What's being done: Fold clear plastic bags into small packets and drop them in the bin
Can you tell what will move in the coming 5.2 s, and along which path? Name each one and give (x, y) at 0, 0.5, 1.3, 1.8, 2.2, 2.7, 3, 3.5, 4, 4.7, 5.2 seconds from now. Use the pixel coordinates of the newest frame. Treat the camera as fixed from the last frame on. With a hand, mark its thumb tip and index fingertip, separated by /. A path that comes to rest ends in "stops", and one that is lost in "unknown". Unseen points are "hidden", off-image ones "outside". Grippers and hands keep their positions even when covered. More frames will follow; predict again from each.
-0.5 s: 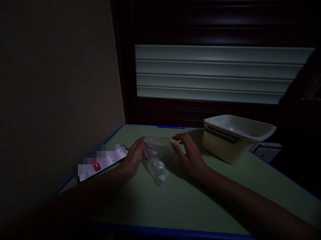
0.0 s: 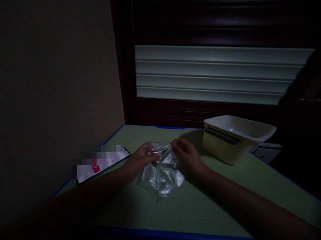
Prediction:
clear plastic bag: (161, 170) (161, 166) (161, 175) (170, 168) (169, 166) (167, 162) (171, 164) (173, 160) (169, 173) (168, 166) (167, 165)
left hand: (161, 155)/(155, 153) (145, 144)/(145, 145) (154, 145)/(153, 155) (155, 148)/(153, 151) (158, 143)/(157, 150) (153, 140)/(152, 148) (150, 139)/(151, 148) (151, 144)/(147, 142) (156, 161)/(158, 161) (158, 163)/(158, 167) (160, 163)/(163, 162)

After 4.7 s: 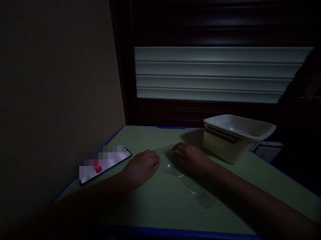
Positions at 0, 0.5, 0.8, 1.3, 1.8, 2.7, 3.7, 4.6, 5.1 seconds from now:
clear plastic bag: (169, 166) (168, 165) (166, 164) (165, 164) (168, 164) (170, 163) (169, 166) (165, 158) (164, 157)
left hand: (159, 163)/(159, 167) (161, 163)/(163, 162) (158, 159)/(158, 156) (153, 152)/(153, 148) (163, 162)/(159, 169) (165, 166)/(164, 174) (163, 171)/(163, 157) (160, 166)/(161, 156) (160, 167)/(161, 157)
right hand: (173, 154)/(173, 155) (171, 163)/(170, 162) (171, 165)/(169, 161) (172, 175)/(165, 156) (172, 157)/(168, 154) (173, 157)/(171, 154) (168, 161)/(163, 158) (171, 159)/(170, 155) (173, 162)/(171, 157)

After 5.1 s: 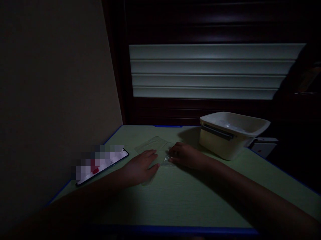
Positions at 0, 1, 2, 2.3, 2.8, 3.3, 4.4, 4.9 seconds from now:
clear plastic bag: (161, 155) (164, 158) (169, 159) (169, 159) (168, 157) (167, 157) (166, 156) (165, 157)
left hand: (158, 165)/(158, 156) (158, 165)/(158, 154) (153, 164)/(160, 157) (154, 164)/(159, 158) (154, 164)/(159, 160) (152, 165)/(160, 167) (159, 161)/(156, 167) (157, 163)/(153, 165)
right hand: (170, 160)/(168, 155) (171, 145)/(168, 142) (177, 155)/(177, 143) (176, 156)/(171, 146) (174, 182)/(172, 184) (175, 177)/(173, 180) (165, 174)/(160, 151) (167, 157)/(163, 150)

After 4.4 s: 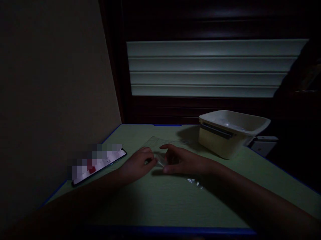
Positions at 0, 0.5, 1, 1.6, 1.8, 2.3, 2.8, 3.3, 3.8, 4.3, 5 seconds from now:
clear plastic bag: (165, 155) (163, 156) (163, 156) (166, 156) (166, 155) (166, 159) (167, 160) (167, 160) (167, 158) (166, 158) (166, 164)
left hand: (157, 161)/(154, 166) (155, 163)/(151, 164) (153, 165)/(157, 167) (149, 163)/(155, 165) (148, 164)/(156, 165) (146, 164)/(156, 166) (144, 164)/(155, 165) (144, 165)/(157, 166) (148, 164)/(156, 167) (155, 175)/(163, 170) (159, 164)/(157, 167)
right hand: (162, 173)/(158, 150) (165, 157)/(162, 149) (168, 159)/(161, 159) (166, 162)/(156, 156) (162, 167)/(155, 160) (165, 161)/(160, 152) (172, 157)/(167, 153) (170, 159)/(170, 157) (172, 188)/(172, 186) (169, 170)/(171, 171) (164, 159)/(166, 156)

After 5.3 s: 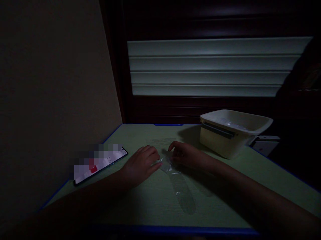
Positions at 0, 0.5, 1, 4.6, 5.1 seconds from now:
clear plastic bag: (169, 163) (167, 160) (169, 160) (171, 165) (175, 162)
left hand: (161, 165)/(159, 164) (164, 175)/(161, 172) (165, 177)/(162, 174) unknown
right hand: (172, 159)/(168, 153) (168, 159)/(162, 156) (187, 168)/(178, 156) (185, 195)/(172, 179) (190, 179)/(179, 169)

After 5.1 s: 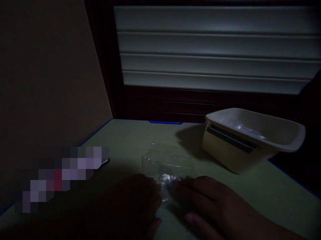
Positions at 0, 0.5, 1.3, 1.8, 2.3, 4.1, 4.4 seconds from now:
left hand: (163, 216)/(165, 205) (163, 224)/(159, 215) unknown
right hand: (187, 215)/(172, 194) (186, 213)/(171, 189) outside unknown

